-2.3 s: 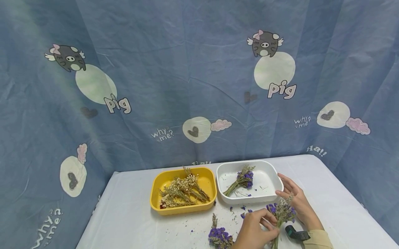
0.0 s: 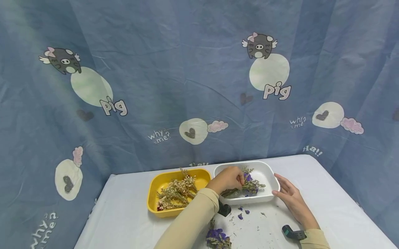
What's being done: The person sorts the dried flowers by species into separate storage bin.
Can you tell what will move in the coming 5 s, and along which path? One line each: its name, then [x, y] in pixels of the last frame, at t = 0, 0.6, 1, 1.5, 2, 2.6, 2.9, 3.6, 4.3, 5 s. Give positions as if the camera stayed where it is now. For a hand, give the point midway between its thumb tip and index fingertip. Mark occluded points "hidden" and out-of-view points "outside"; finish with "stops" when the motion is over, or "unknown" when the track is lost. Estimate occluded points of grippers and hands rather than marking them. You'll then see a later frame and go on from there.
purple dried flower bunch: [225, 243] [225, 243] [225, 243] [225, 243] [225, 243] hidden hidden hidden [233, 245] [238, 243]
left hand: [235, 185] [236, 188] [237, 186] [238, 187] [237, 199] [240, 235] outside [244, 247] [233, 234] [233, 244]

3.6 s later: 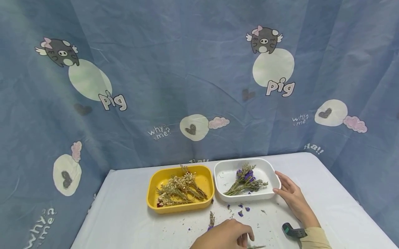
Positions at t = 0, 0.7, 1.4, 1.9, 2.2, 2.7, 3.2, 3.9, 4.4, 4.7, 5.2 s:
purple dried flower bunch: hidden [233, 242] [238, 241] [252, 235] [247, 231] [246, 240] [247, 222] [245, 215] [241, 208] [240, 205] [232, 190]
left hand: [244, 245] [234, 231] [233, 241] [239, 233] [235, 231] [232, 239] [235, 228] [233, 216] [232, 213] [230, 210] [221, 194]

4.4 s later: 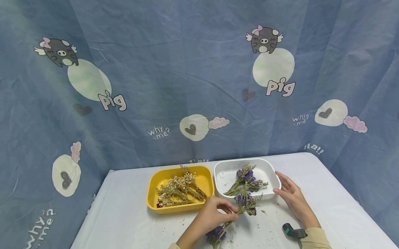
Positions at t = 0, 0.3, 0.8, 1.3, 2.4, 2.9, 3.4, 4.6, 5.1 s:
purple dried flower bunch: [241, 208] [240, 206] [232, 190] [235, 173] [241, 172] stops
left hand: [232, 214] [230, 210] [221, 195] [222, 177] [230, 178] [228, 175] [223, 174] [212, 233] unknown

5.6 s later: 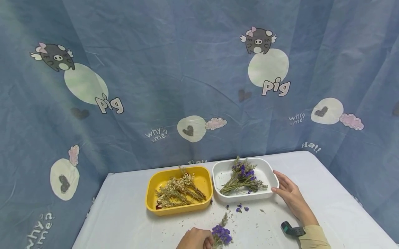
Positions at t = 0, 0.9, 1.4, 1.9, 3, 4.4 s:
purple dried flower bunch: [220, 236] [222, 239] [222, 238] [222, 232] [237, 190] hidden
left hand: [208, 246] [209, 246] [208, 245] [207, 240] [222, 195] unknown

